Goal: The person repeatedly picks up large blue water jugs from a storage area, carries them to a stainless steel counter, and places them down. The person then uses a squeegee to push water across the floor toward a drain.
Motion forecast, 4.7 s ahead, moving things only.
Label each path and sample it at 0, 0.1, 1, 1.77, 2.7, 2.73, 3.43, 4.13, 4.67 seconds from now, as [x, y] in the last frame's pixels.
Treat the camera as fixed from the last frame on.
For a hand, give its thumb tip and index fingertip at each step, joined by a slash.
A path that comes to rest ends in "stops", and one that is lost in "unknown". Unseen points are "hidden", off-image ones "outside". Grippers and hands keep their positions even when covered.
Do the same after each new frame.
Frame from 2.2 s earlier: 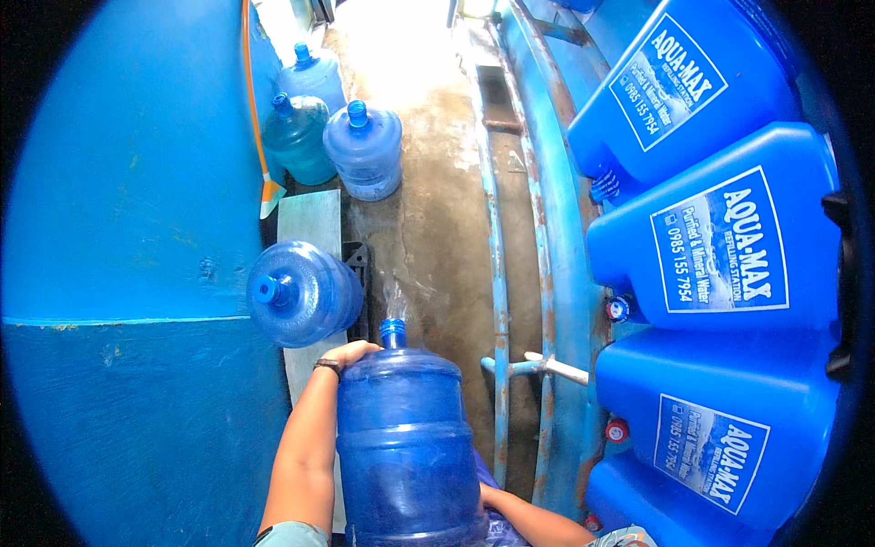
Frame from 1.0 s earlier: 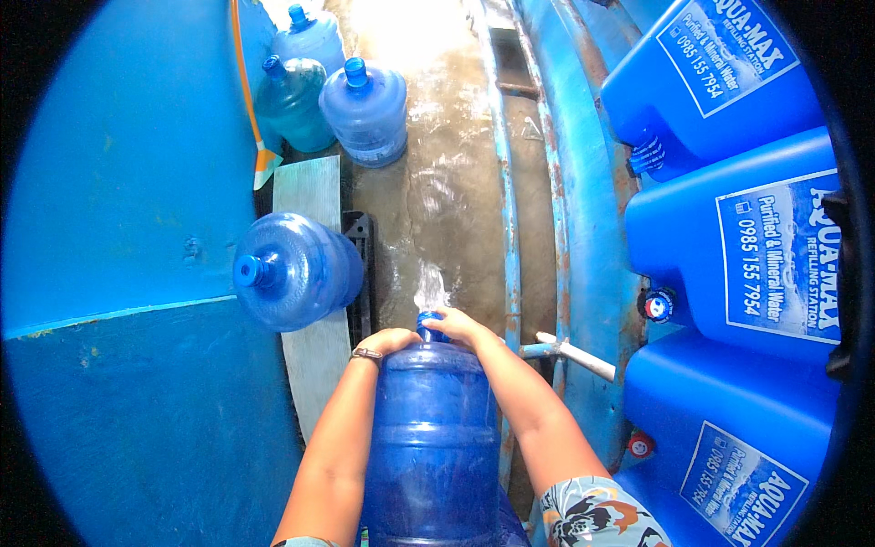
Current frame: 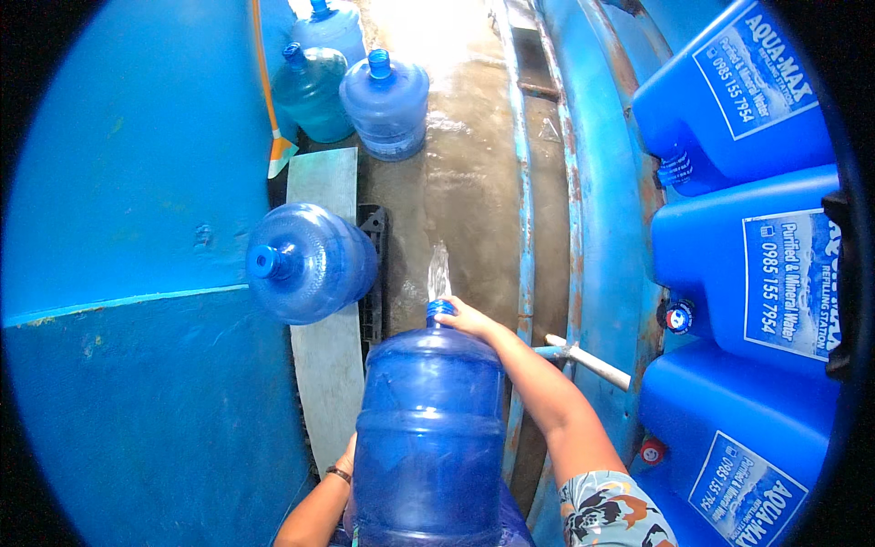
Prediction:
blue water jug: [429, 431] [433, 427] [302, 13] hidden hidden hidden outside hidden hidden
left hand: [377, 425]/[395, 431] [373, 412]/[392, 418] [107, 82]/[161, 57] unknown
right hand: [433, 319]/[436, 299] [442, 315]/[445, 296] [484, 106]/[464, 92] outside outside outside outside unknown

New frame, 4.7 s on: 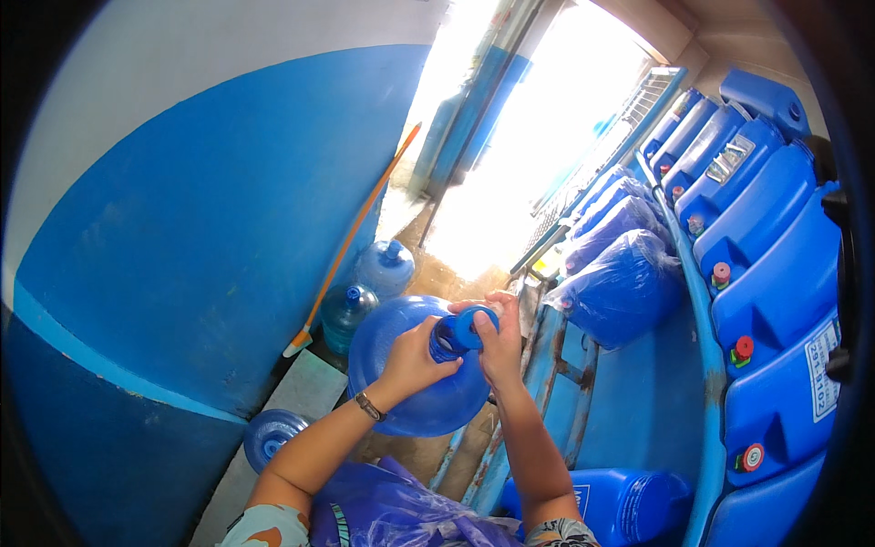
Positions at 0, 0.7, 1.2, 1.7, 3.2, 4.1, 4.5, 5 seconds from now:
blue water jug: [418, 366] [410, 372] [410, 381] [402, 422] [455, 363] [578, 220] [556, 179] [528, 151]
light blue water jug with cap: [278, 440] [278, 440] [278, 440] [278, 440] [288, 449] [460, 277] [473, 222] [466, 146]
left hand: [462, 360]/[447, 325] [463, 368]/[450, 334] [474, 373]/[456, 328] [460, 413]/[444, 369] [292, 458]/[279, 440] [481, 256]/[475, 235] [496, 190]/[483, 181] [482, 121]/[475, 115]
right hand: [475, 310]/[478, 297] [466, 319]/[447, 316] [458, 332]/[448, 333] [445, 372]/[434, 372] [509, 346]/[541, 322] [588, 220]/[607, 214] [568, 177]/[580, 173] [534, 146]/[542, 142]

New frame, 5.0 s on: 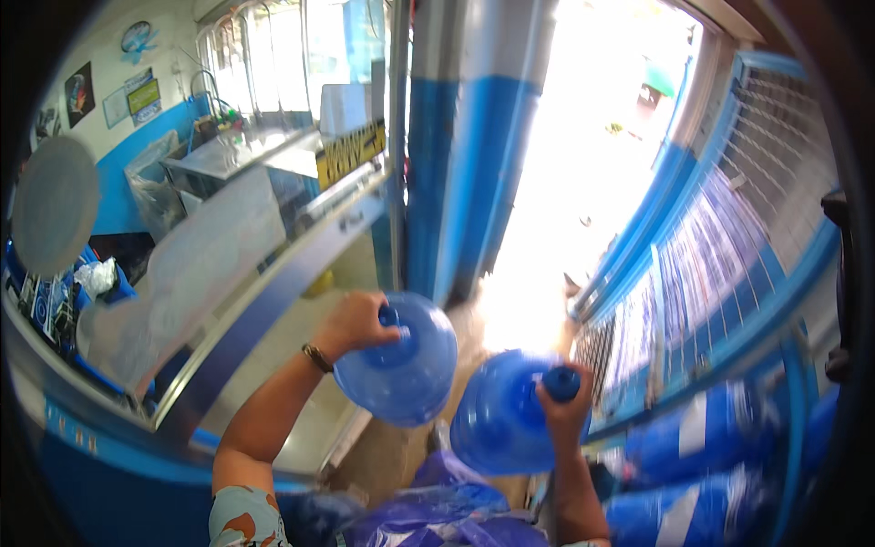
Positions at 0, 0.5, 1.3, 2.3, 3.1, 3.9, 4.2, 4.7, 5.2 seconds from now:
blue water jug: [517, 413] [485, 309] [293, 231] [188, 221] [152, 235] [136, 288] [131, 286] hidden hidden
light blue water jug with cap: [396, 358] [398, 249] [231, 218] [136, 202] [133, 255] [141, 302] [138, 302] hidden hidden
glass door with metal frame: [253, 267] [268, 206] [119, 240] [126, 251] stops
left hand: [396, 333]/[382, 311] [397, 270]/[393, 252] [227, 229]/[217, 222] [128, 207]/[120, 203] [139, 260]/[132, 267] [147, 298]/[144, 309] [149, 286]/[149, 294] [181, 264]/[185, 270] [214, 197]/[218, 202]
right hand: [538, 387]/[563, 367] [487, 296]/[496, 275] [301, 232]/[302, 217] [184, 222]/[182, 215] [153, 233]/[150, 231] [139, 282]/[134, 288] [136, 280]/[131, 288] [162, 263]/[166, 270] [227, 210]/[235, 209]

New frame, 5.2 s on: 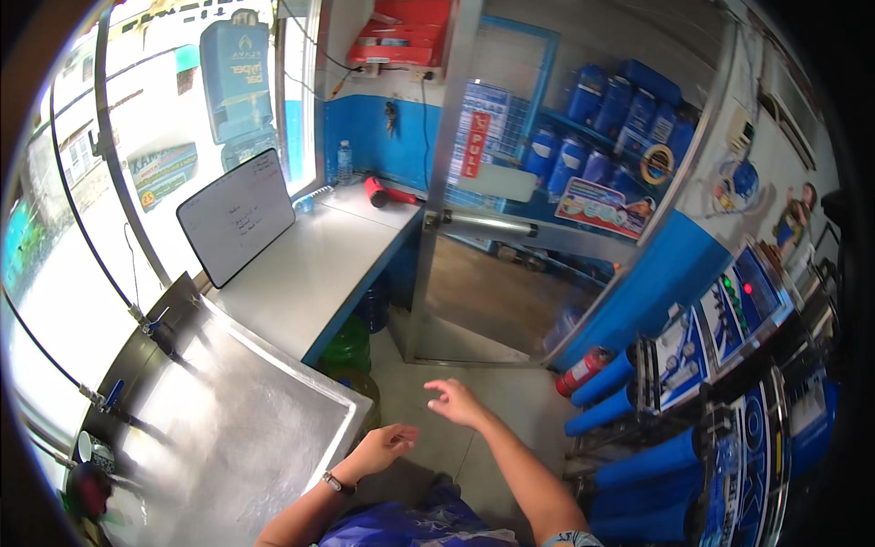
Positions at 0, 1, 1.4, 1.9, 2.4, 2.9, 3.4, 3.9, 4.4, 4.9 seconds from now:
glass door with metal frame: [547, 226] [538, 193] [554, 232] [681, 347] [669, 285] [669, 285] [669, 285] hidden hidden hidden
left hand: [408, 446]/[413, 434] [413, 328]/[410, 317] [448, 278]/[433, 237] [530, 419]/[564, 415] [478, 287]/[487, 284] [496, 223]/[499, 223] [556, 214]/[560, 218] [599, 220]/[601, 224] [621, 258]/[621, 262] [605, 258]/[605, 261]
right hand: [431, 403]/[428, 384] [468, 205]/[468, 199] [483, 288]/[484, 272] [443, 394]/[442, 386] [516, 311]/[516, 304] [520, 243]/[518, 241] [571, 238]/[573, 239] [603, 249]/[606, 253] [621, 301]/[631, 313] [625, 306]/[628, 315]

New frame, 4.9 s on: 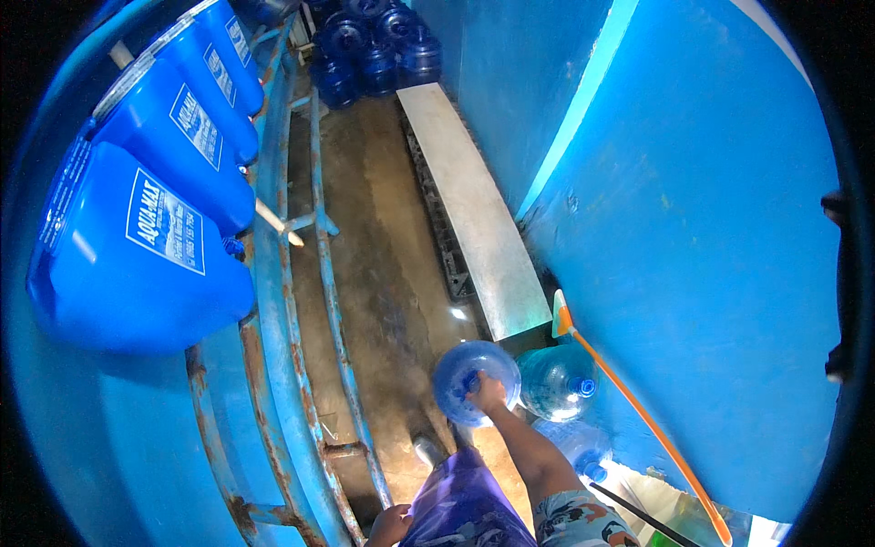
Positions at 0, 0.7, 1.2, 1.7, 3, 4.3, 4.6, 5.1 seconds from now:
pale blue water jug with label: [476, 383] [527, 291] [538, 275] [541, 261] hidden [545, 262] stops
pale frosted water jug: outside outside outside outside outside outside [421, 1] [442, 34]
dark blue water jug: hidden hidden hidden [343, 38] [343, 38] [341, 30] [338, 21] [384, 10]
left hand: [414, 515]/[411, 505] [409, 477]/[406, 466] [442, 406]/[437, 396] [394, 286]/[393, 278] [341, 45]/[343, 42] [334, 42]/[334, 45] [316, 26]/[314, 30] [375, 10]/[379, 10]
right hand: [466, 395]/[477, 374] [543, 293]/[562, 281] [550, 264]/[569, 257] [512, 232]/[522, 208] [389, 26]/[386, 24] outside/[431, 5] [433, 27]/[446, 37] [456, 62]/[470, 65]

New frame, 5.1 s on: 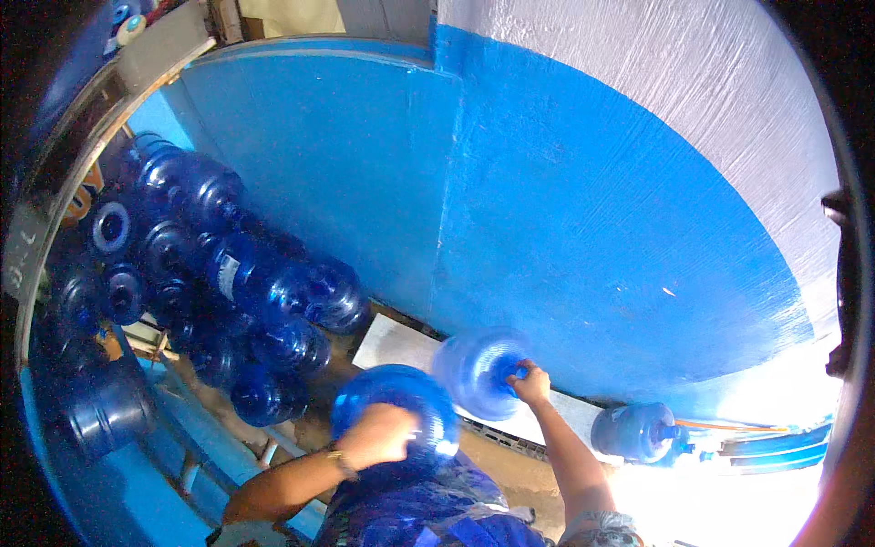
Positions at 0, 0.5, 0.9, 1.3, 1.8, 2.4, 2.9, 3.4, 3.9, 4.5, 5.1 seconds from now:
pale frosted water jug: [484, 372] [499, 354] [453, 344] [472, 362] [538, 411] [655, 527] [712, 535] [745, 530] [768, 513] [785, 478] [778, 468]
dark blue water jug: [395, 421] [453, 437] [418, 453] [417, 455] [438, 487] [562, 542] outside [706, 544] [740, 527] [762, 494] [762, 482]
dark blue water jug with label: [257, 278] [257, 278] [257, 278] [262, 286] [292, 292] [549, 425] [673, 483] [716, 491] [753, 483] [786, 453] [788, 439]
glass door with metal frame: hidden hidden hidden hidden hidden hidden hidden [801, 407] [801, 407] [801, 407] [813, 388]
left hand: [396, 443]/[398, 434] [495, 458]/[513, 446] [409, 374]/[428, 367] [313, 324]/[320, 311] [318, 302]/[332, 282] [568, 441]/[583, 428] [661, 494]/[673, 482] [700, 503]/[708, 497] [742, 489]/[748, 480] [782, 447]/[784, 442] [785, 437]/[788, 432]
right hand: [509, 379]/[519, 364] [508, 373]/[509, 354] [469, 401]/[473, 388] [475, 443]/[478, 431] [499, 465]/[509, 451] [609, 527]/[616, 517] [676, 545]/[678, 538] [720, 532]/[720, 532] [746, 521]/[749, 517] [767, 489]/[767, 486] [766, 475]/[764, 475]

